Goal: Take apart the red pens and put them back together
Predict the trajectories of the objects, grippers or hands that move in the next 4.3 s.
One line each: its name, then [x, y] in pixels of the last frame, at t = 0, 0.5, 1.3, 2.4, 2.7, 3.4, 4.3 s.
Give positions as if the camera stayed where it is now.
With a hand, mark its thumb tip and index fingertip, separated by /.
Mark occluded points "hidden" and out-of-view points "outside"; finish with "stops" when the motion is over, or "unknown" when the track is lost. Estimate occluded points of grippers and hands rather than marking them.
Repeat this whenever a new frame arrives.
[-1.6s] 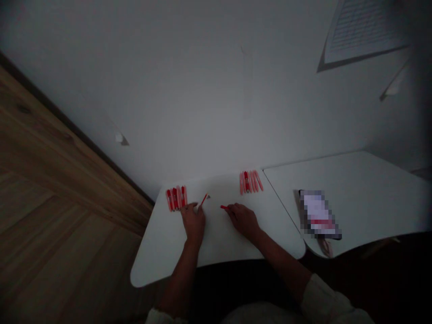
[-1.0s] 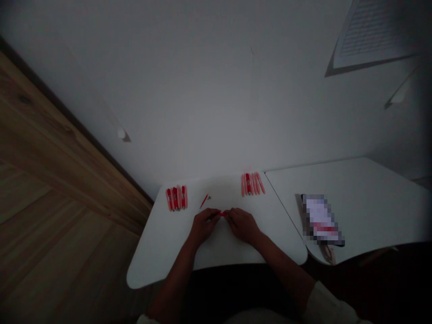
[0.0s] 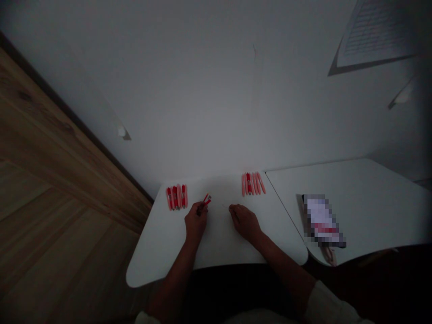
short clear pen section with red grip: [206, 203] [219, 195] [224, 199] [224, 199] [224, 199] [233, 196] [230, 199]
clear pen barrel with red end: [234, 212] [235, 212] [234, 214] [228, 215] [236, 209] [245, 204] [243, 204]
left hand: [206, 207]/[205, 203] [217, 201]/[218, 199] [214, 203]/[214, 199] [211, 210]/[213, 216] [212, 209]/[212, 205] [235, 204]/[234, 198] [214, 205]/[216, 206]
right hand: [232, 211]/[229, 209] [233, 210]/[230, 208] [231, 212]/[228, 209] [227, 217]/[224, 214] [233, 208]/[230, 204] [244, 202]/[240, 197] [242, 205]/[237, 196]

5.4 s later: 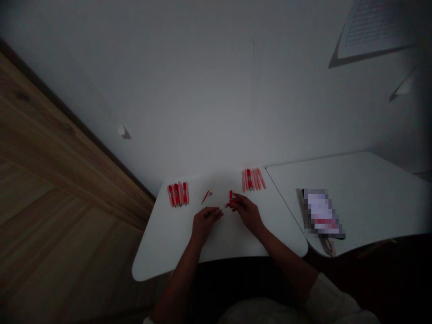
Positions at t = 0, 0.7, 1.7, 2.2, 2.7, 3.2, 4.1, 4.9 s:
clear pen barrel with red end: [233, 202] [231, 206] [235, 201] [238, 197] [241, 198] stops
thin red ink refill: hidden [224, 213] [225, 214] [215, 211] [216, 211] [218, 213] [216, 203] [217, 205]
right hand: [234, 204]/[233, 195] [229, 210]/[227, 208] [231, 206]/[230, 205] [237, 203]/[241, 191] [239, 201]/[240, 193] [229, 212]/[226, 203] [231, 210]/[230, 211] [230, 210]/[228, 209]

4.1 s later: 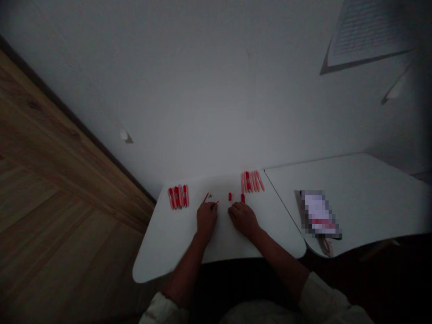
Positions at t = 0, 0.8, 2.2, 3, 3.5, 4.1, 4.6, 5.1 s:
thin red ink refill: [215, 205] [216, 207] [217, 206] [217, 206] [217, 206] [207, 209] [209, 211] [213, 212]
left hand: [216, 206]/[217, 205] [216, 208]/[216, 209] [194, 214]/[195, 229] [195, 216]/[194, 232] [217, 208]/[215, 204] [208, 212]/[208, 210] [210, 213]/[210, 211] [213, 216]/[214, 212]
right hand: [231, 211]/[229, 213] [230, 212]/[227, 211] [246, 210]/[250, 220] [249, 210]/[252, 222] [238, 225]/[245, 232] [231, 218]/[229, 217] [227, 216]/[223, 212] [226, 214]/[224, 213]

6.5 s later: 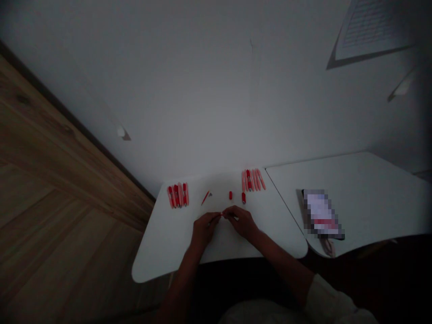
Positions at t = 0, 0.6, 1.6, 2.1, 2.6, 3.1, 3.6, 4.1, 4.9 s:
clear pen barrel with red end: [244, 199] [244, 199] [244, 199] [240, 194] [222, 207] [225, 203] [236, 201] [233, 206] [231, 210]
thin red ink refill: [219, 215] [219, 216] [212, 213] [211, 213] [209, 212] [209, 212] [213, 213] [219, 215] [220, 215]
left hand: [218, 218]/[221, 215] [218, 219]/[221, 215] [214, 215]/[215, 211] [213, 215]/[214, 211] [211, 214]/[212, 210] [211, 213]/[212, 209] [214, 215]/[217, 211] stops
right hand: [227, 216]/[224, 215] [226, 216]/[225, 215] [239, 202]/[244, 197] [246, 200]/[243, 195] [231, 210]/[225, 206] [234, 209]/[227, 201] [232, 206]/[230, 205] [228, 212]/[229, 207] [228, 215]/[227, 211]

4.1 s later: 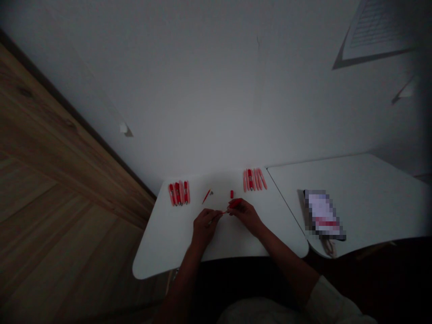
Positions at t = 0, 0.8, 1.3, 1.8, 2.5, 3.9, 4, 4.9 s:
short clear pen section with red grip: [232, 194] [232, 194] [232, 194] [232, 194] [232, 194] [232, 194] [232, 194] [226, 209]
clear pen barrel with red end: [234, 204] [233, 208] [230, 212] [238, 203] [244, 201] [236, 205] stops
left hand: [220, 216]/[223, 213] [218, 216]/[220, 211] [216, 215]/[215, 204] [211, 211]/[210, 204] [234, 196]/[233, 190] [214, 208]/[214, 204] [211, 208]/[210, 204] [213, 211]/[212, 208]
right hand: [230, 211]/[231, 206] [229, 214]/[229, 210] [227, 215]/[225, 211] [236, 204]/[236, 201] [244, 200]/[244, 197] [234, 206]/[231, 202] [233, 207]/[229, 204] [230, 213]/[224, 210]

